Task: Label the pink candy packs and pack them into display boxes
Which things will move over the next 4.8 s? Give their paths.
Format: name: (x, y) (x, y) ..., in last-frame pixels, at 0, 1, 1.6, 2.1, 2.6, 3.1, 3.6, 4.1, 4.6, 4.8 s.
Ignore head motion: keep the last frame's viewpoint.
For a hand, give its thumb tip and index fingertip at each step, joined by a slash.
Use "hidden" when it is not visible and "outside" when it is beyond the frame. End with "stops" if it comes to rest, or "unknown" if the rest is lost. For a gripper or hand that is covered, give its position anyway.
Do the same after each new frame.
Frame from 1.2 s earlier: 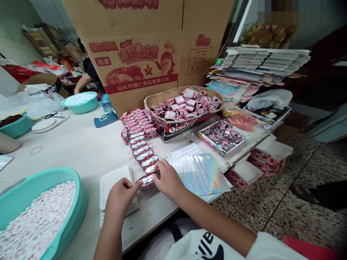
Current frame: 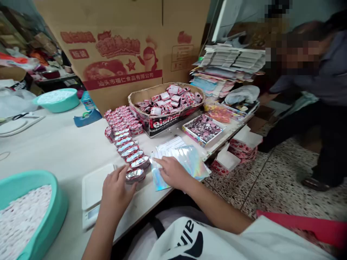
holographic sticker sheet: (182, 166) (183, 162) (179, 154) (181, 159) stops
pair of pink candy packs: (137, 170) (144, 166) stops
left hand: (133, 181)/(129, 167) (145, 172)/(142, 158) (145, 173)/(142, 159) (145, 169)/(141, 156) (112, 128)/(114, 128) (121, 136)/(122, 134) (127, 139)/(125, 137) (127, 143)/(126, 142) stops
right hand: (161, 170)/(153, 159) (187, 147)/(186, 145) (171, 151)/(168, 145) (167, 168)/(163, 163) stops

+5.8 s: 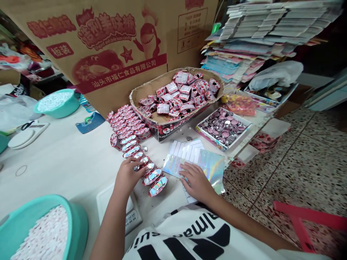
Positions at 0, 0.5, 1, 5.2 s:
pink strawberry display box: (246, 155) (246, 155) (246, 155) (237, 172)
left hand: (146, 166)/(144, 163) (157, 182)/(156, 175) (157, 183)/(156, 176) unknown
right hand: (183, 178)/(179, 174) (183, 177)/(178, 174) (183, 178)/(178, 174) (223, 184)/(224, 184)

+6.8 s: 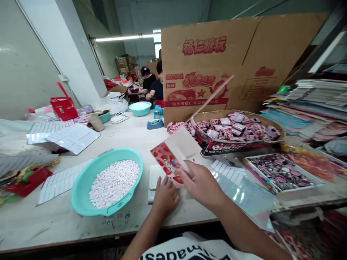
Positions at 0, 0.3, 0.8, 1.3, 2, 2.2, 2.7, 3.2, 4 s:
pink strawberry display box: (176, 153) (199, 152) (174, 164) (164, 172) (162, 178) (166, 181) (176, 192) (177, 181) (177, 181)
white digital scale: (157, 181) (157, 181) (135, 174) (133, 171) (130, 167) stops
left hand: (179, 196)/(179, 186) (164, 190)/(166, 184) (150, 182)/(152, 173) unknown
right hand: (179, 169)/(182, 176) (190, 167)/(190, 172) (163, 191)/(155, 169) (150, 209)/(142, 180) (204, 190)/(201, 171) (201, 195)/(195, 172) (198, 186)/(193, 172) (205, 193)/(201, 179) (195, 183)/(199, 168)

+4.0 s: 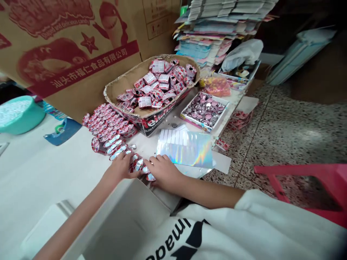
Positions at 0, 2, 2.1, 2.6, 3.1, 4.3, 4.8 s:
pink strawberry display box: (127, 224) (127, 224) (127, 224) (127, 224) (127, 224) (114, 220) (135, 205)
pair of pink candy packs: (149, 173) (123, 242) (117, 237) (106, 222) (113, 212) (142, 197) (142, 197)
pair of pink candy packs: (136, 163) outside (122, 243) (112, 218) (111, 218) (120, 216) (120, 216)
left hand: (140, 173)/(133, 154) outside outside/(104, 240) (106, 236)/(101, 213) (102, 241)/(96, 216) outside/(84, 242) (107, 255)/(102, 233)
right hand: (150, 184)/(146, 163) (146, 237)/(121, 196) (139, 239)/(114, 199) (122, 224)/(103, 205) (125, 211)/(109, 203) (125, 178)/(130, 180) unknown

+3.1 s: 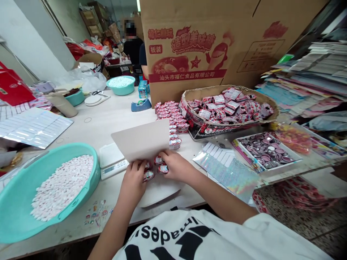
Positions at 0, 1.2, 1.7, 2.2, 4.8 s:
pink strawberry display box: (153, 170) (151, 172) (166, 177) (164, 171) (164, 171)
pair of pink candy packs: (162, 165) (178, 171) stops
pair of pink candy packs: (175, 142) (175, 142) (172, 138) (170, 134) (192, 190)
pair of pink candy packs: (172, 130) (172, 130) (172, 130) (172, 130) (158, 200)
left hand: (141, 177)/(147, 161) (135, 180)/(131, 170) (147, 184)/(142, 174) (157, 129)/(156, 129) (165, 211)/(162, 184)
right hand: (164, 172)/(158, 159) (177, 151)/(174, 156) unknown

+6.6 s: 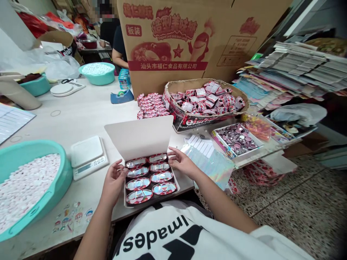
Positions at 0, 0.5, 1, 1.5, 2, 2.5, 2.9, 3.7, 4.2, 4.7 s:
pink strawberry display box: (149, 173) (152, 191) (156, 197) (153, 186) (155, 186) (154, 185) (154, 185) (152, 184) stops
left hand: (127, 168)/(122, 161) (128, 171)/(129, 165) (157, 181)/(154, 163) (145, 209)/(148, 186) (137, 204)/(147, 192) (135, 206)/(139, 192) (136, 209)/(137, 195) (135, 208)/(137, 197) (145, 206)/(136, 196) (145, 207)/(135, 201)
right hand: (169, 161)/(168, 147) (167, 158)/(164, 157) (159, 169)/(156, 161) (174, 205)/(168, 179) (178, 189)/(168, 182) (179, 189)/(175, 178) (179, 190)/(178, 182) (180, 193)/(177, 185) (181, 190)/(175, 185) (179, 194)/(177, 189)

